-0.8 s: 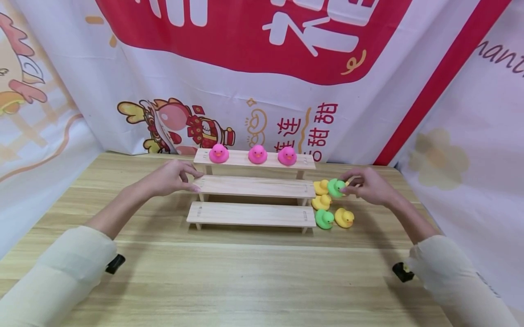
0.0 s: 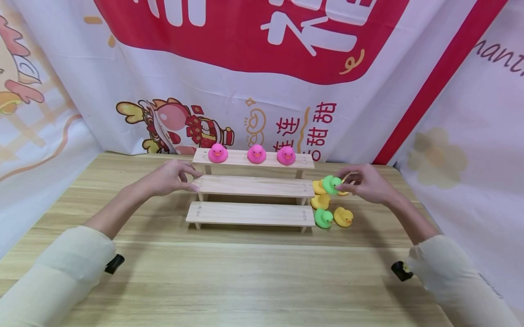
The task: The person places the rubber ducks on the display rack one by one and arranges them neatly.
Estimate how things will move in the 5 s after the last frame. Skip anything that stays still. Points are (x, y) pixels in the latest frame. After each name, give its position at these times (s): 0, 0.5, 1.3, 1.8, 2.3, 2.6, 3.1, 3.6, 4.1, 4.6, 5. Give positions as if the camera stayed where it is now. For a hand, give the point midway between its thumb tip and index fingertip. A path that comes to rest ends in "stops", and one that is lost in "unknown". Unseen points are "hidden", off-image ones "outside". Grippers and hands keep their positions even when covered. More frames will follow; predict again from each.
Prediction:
green rubber duck: (332, 184) (326, 185) (311, 186) (303, 186) (292, 186) (285, 186) (268, 186) (245, 187) (231, 185) (221, 183) (217, 183)
right hand: (330, 185) (325, 184) (309, 184) (301, 184) (291, 185) (283, 185) (266, 184) (243, 186) (228, 184) (217, 181) (211, 179)

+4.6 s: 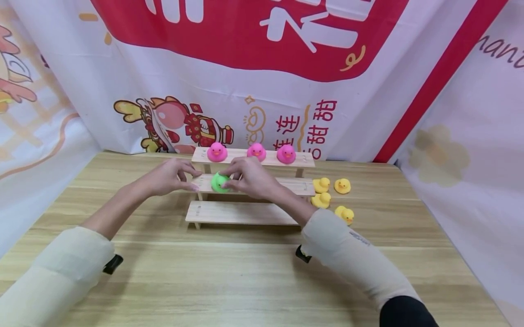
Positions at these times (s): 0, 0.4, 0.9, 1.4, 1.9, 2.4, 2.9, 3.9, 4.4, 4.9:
right hand: (217, 180) (210, 179) (207, 177) (208, 177) (208, 176) (219, 176) (248, 180) (307, 182) (323, 192) (322, 196)

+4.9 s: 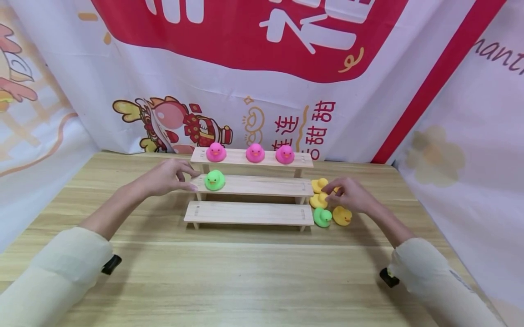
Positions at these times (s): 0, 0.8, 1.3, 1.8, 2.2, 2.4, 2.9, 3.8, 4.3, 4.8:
yellow rubber duck: (318, 201) (319, 200) (319, 199) (322, 192) (324, 190) (325, 188) (326, 185) (316, 185) (307, 186) (295, 187)
right hand: (320, 196) (318, 197) (318, 198) (319, 190) (320, 187) (321, 184) (321, 181) (311, 181) (301, 183) (290, 184)

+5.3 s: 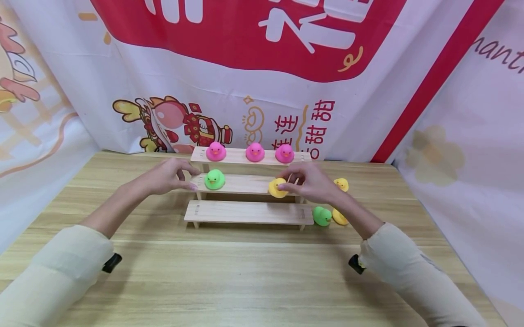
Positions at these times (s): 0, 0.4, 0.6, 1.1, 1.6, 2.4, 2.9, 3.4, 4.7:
yellow rubber duck: (278, 187) (269, 186) (264, 185) (256, 184) stops
right hand: (273, 185) (263, 183) (259, 183) (251, 182) (248, 180) (247, 178) (250, 177) (270, 175) (322, 181)

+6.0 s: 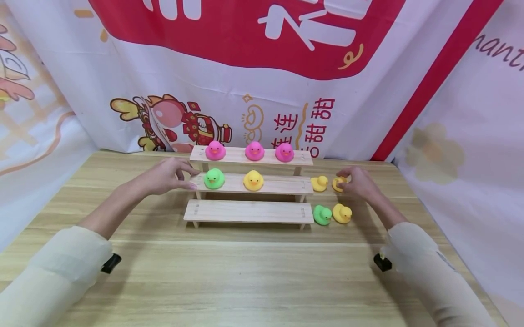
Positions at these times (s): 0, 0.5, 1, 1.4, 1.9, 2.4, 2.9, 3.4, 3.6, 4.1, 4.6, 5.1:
yellow rubber duck: (339, 183) (339, 182) (334, 180) (329, 178) (325, 176) (315, 178) (303, 180) (293, 181) (290, 181) (286, 181) stops
right hand: (332, 180) (334, 179) (329, 178) (325, 176) (321, 174) (311, 175) (299, 178) (289, 179) (286, 179) (280, 180) stops

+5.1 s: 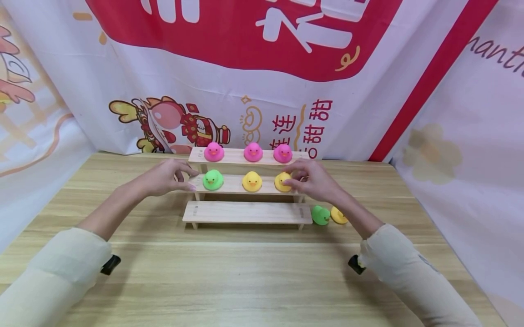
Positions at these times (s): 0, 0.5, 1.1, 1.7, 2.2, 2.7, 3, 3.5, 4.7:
yellow rubber duck: (317, 185) (317, 185) (317, 185) (317, 185) (317, 184) (318, 184) (324, 186) (328, 190) (307, 211)
right hand: (278, 178) (300, 176) (320, 180) (316, 181) (317, 181) (316, 182) (321, 185) (323, 189) (304, 210)

